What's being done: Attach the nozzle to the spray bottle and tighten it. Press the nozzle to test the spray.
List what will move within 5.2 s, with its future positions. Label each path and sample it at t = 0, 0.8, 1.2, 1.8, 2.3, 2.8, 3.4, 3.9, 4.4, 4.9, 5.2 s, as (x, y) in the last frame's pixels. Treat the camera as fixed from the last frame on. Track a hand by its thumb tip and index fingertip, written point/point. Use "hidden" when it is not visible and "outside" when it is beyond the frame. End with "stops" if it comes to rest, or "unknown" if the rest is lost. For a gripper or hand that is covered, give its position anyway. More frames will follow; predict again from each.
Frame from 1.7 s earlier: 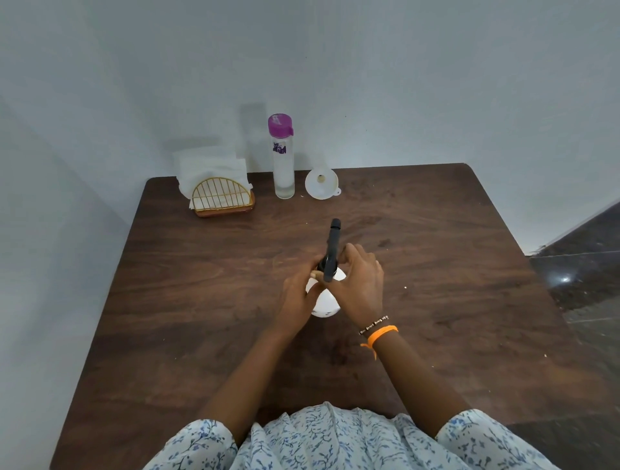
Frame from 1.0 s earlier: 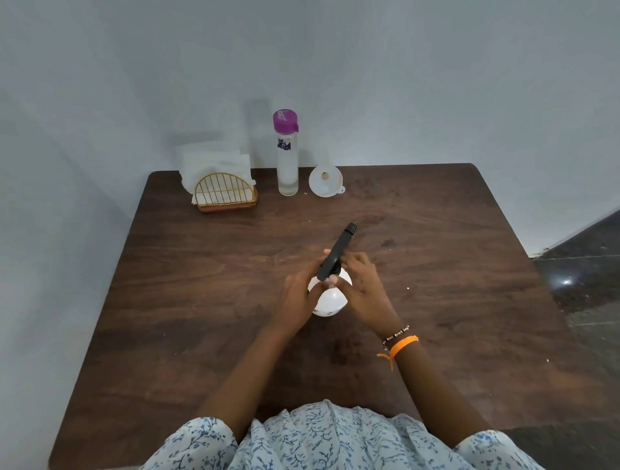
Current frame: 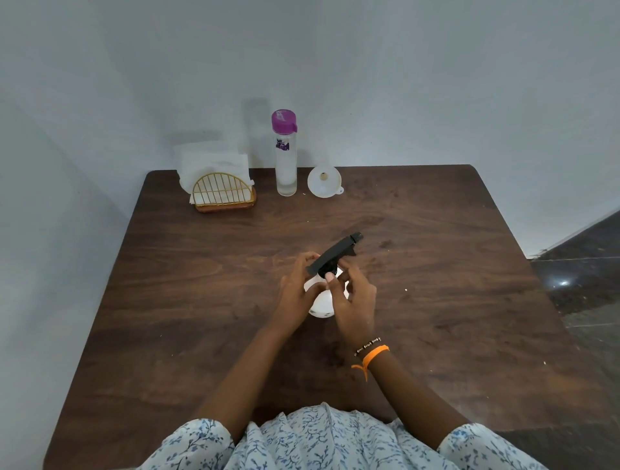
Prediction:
white spray bottle: (323, 298) (329, 298) (329, 296) (330, 288) (321, 301) (330, 314) (341, 328) (403, 333) (389, 331) (403, 332) (404, 336)
black trigger spray nozzle: (334, 255) (346, 256) (341, 253) (339, 252) (332, 238) (326, 238) (347, 256) (408, 260) (395, 258) (406, 260) (405, 261)
left hand: (324, 281)/(322, 258) (329, 286)/(328, 270) (339, 290)/(335, 260) (339, 276)/(332, 265) (336, 326)/(311, 268) (317, 309)/(294, 274) (302, 299)/(296, 280) (338, 293)/(334, 272) (336, 294)/(331, 276) (342, 299)/(339, 279) (344, 296)/(341, 278)
right hand: (328, 272)/(331, 262) (329, 274)/(336, 269) (331, 274)/(330, 265) (333, 276)/(331, 261) (320, 264)/(319, 258) (308, 244)/(307, 247) (330, 257)/(328, 265) (390, 259)/(390, 263) (378, 259)/(378, 260) (389, 261)/(389, 266) (387, 265)/(387, 258)

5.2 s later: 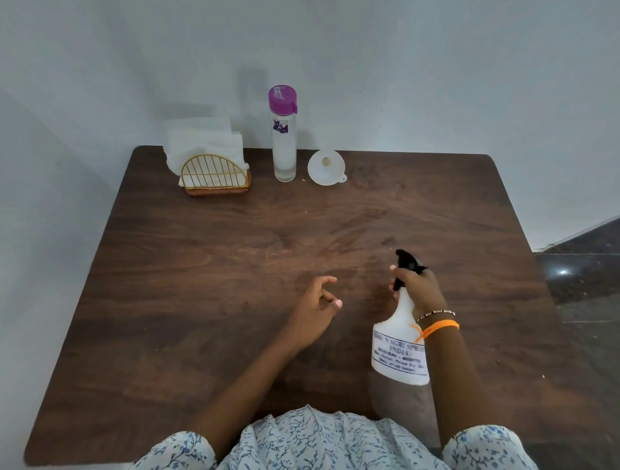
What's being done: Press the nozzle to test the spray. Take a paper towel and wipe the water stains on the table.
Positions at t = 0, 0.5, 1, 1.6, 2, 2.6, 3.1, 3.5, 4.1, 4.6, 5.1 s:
white spray bottle: (400, 343) (392, 328) (400, 316) (412, 321) (412, 318) (414, 291) (401, 195) (378, 167) (375, 163) stops
black trigger spray nozzle: (408, 264) (403, 253) (411, 244) (404, 243) (411, 243) (415, 213) (419, 139) (397, 114) (386, 112) stops
left hand: (340, 299)/(338, 278) (338, 296)/(341, 277) (335, 289)/(343, 274) (341, 287)/(348, 271) (348, 285)/(356, 268) (353, 277)/(357, 261) (352, 229)/(355, 216) (341, 196)/(344, 187) (339, 196)/(345, 192) (284, 209)/(291, 202) (211, 198)/(218, 190)
right hand: (388, 266)/(388, 258) (385, 254)/(387, 259) (391, 250)/(393, 245) (386, 256)/(390, 237) (398, 254)/(399, 248) (397, 219)/(397, 213) (398, 151)/(401, 141) (380, 126)/(380, 118) (381, 129)/(390, 125) (316, 188)/(320, 188) (236, 155)/(241, 148)

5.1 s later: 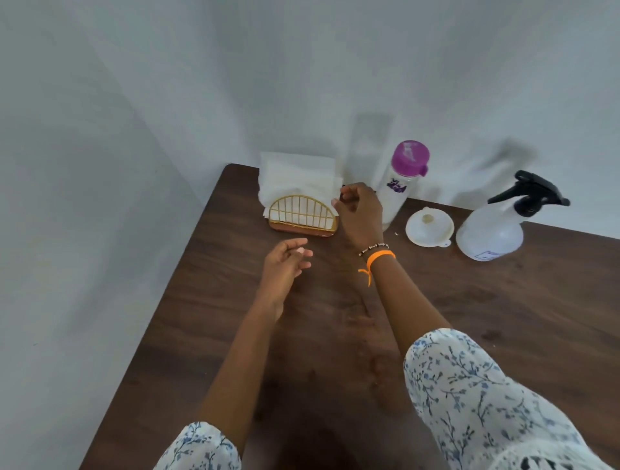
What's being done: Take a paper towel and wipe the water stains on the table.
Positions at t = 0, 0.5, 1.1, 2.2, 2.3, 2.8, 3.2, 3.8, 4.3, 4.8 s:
white paper towel: (302, 182) (302, 175) (319, 152) (405, 314) (376, 297) (387, 292) (345, 335) (351, 350) (366, 333) (534, 339)
left hand: (300, 249)/(309, 240) (296, 247)/(304, 239) (296, 242)/(305, 233) (336, 338)/(352, 342) (331, 329)/(347, 332) (329, 318)/(343, 320) (314, 316)/(320, 308) (328, 309)/(333, 299) (348, 333)/(357, 338) (424, 359)/(436, 366)
right hand: (335, 202)/(341, 194) (345, 167)/(343, 162) (369, 138)/(370, 135) (418, 323)/(414, 307) (379, 306)/(386, 290) (381, 311)/(389, 283) (339, 371)/(339, 327) (335, 396)/(336, 349) (372, 352)/(351, 337) (518, 347)/(507, 333)

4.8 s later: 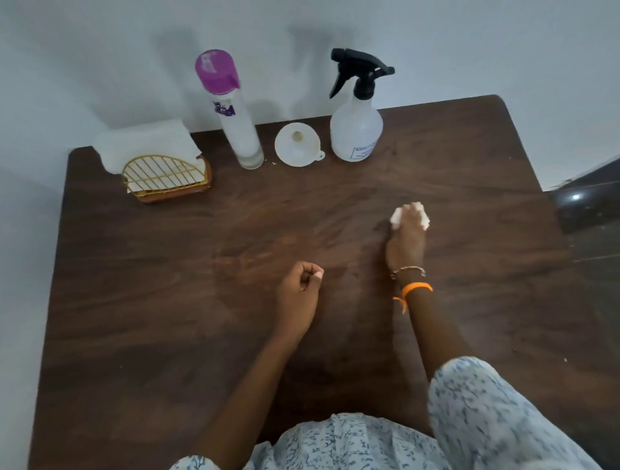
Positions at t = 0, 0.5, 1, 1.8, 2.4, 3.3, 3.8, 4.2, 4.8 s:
white paper towel: (410, 217) (411, 218) (372, 230) (411, 301) (323, 359) (611, 356) outside outside (528, 238)
left hand: (316, 272)/(323, 274) (306, 276)/(314, 273) (291, 269)/(297, 262) (308, 313)/(319, 311) (319, 329)/(332, 328) (585, 330)/(591, 332) outside outside (524, 230)/(524, 231)
right hand: (402, 229)/(395, 221) (381, 236)/(396, 211) (351, 264)/(355, 235) (391, 324)/(406, 284) (324, 357)/(323, 339) outside outside outside (533, 239)/(528, 234)

